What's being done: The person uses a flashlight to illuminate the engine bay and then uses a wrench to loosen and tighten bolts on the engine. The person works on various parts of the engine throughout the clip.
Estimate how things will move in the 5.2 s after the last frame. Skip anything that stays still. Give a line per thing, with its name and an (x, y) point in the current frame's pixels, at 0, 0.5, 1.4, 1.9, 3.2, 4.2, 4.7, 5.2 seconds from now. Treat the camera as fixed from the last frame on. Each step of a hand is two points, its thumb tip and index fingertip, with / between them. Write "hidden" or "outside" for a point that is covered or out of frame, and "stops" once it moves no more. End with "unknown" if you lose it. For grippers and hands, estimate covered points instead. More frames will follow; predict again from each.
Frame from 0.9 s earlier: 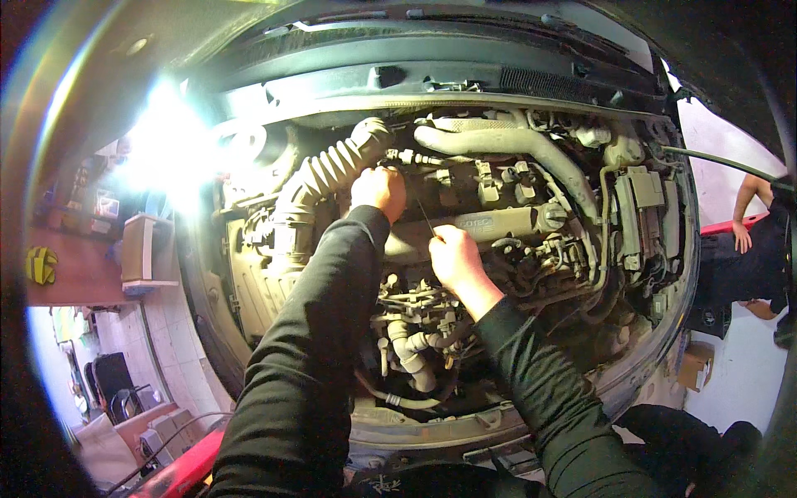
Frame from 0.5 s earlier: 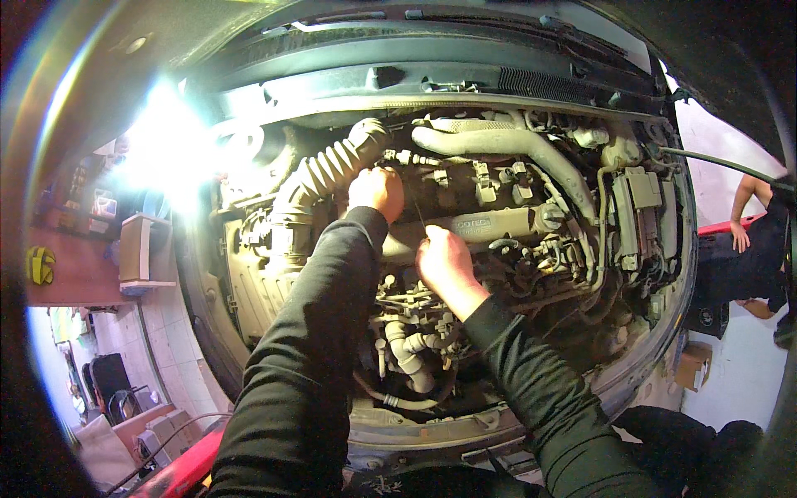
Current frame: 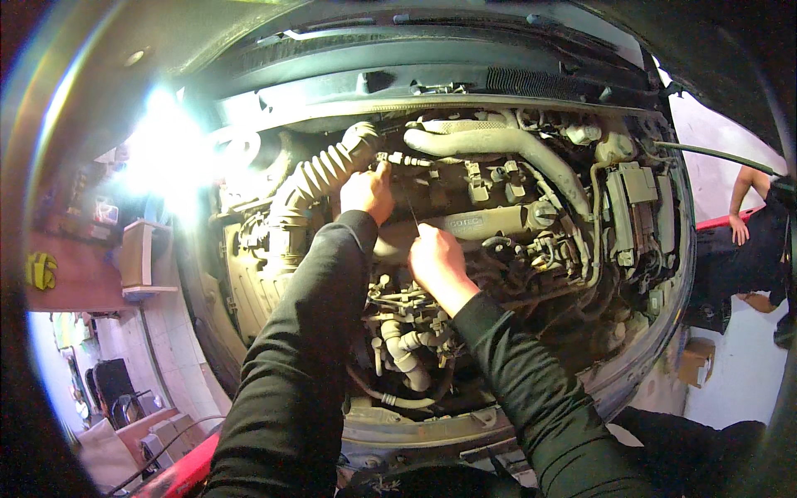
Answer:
screwdriver with orange and black handle: (417, 229) (418, 231) (406, 234) (398, 234) (412, 229) stops
right hand: (418, 238)/(421, 239) (423, 242)/(424, 240) (413, 241)/(414, 238) (405, 238)/(397, 239) (422, 253)/(422, 242) (428, 237)/(432, 223) (405, 182)/(414, 185) (407, 175)/(414, 182)

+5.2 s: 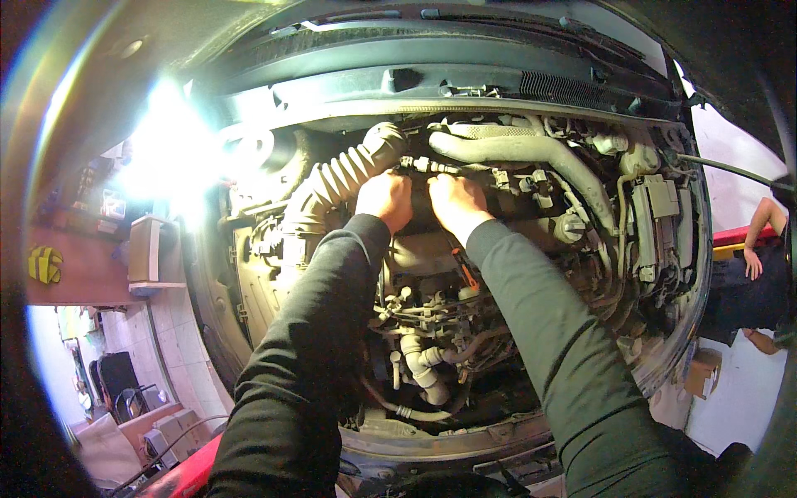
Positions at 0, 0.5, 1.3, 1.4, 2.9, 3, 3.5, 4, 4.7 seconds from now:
screwdriver with orange and black handle: (455, 249) (455, 249) (455, 249) (455, 249) (434, 253) (431, 253) (432, 253) (437, 244) (438, 240)
left hand: (403, 197)/(399, 196) (403, 193)/(400, 194) (405, 192)/(402, 192) (405, 194)/(402, 193) (433, 249)/(422, 247) (433, 251)/(421, 247) (425, 245)/(418, 241) (430, 244)/(420, 240) (425, 243)/(419, 231)
right hand: (430, 180)/(437, 188) (429, 180)/(434, 190) (454, 200)/(459, 197) (458, 202)/(463, 200) (450, 256)/(441, 230) (445, 250)/(435, 227) (444, 243)/(435, 227) (455, 245)/(448, 223) (451, 252)/(445, 220)

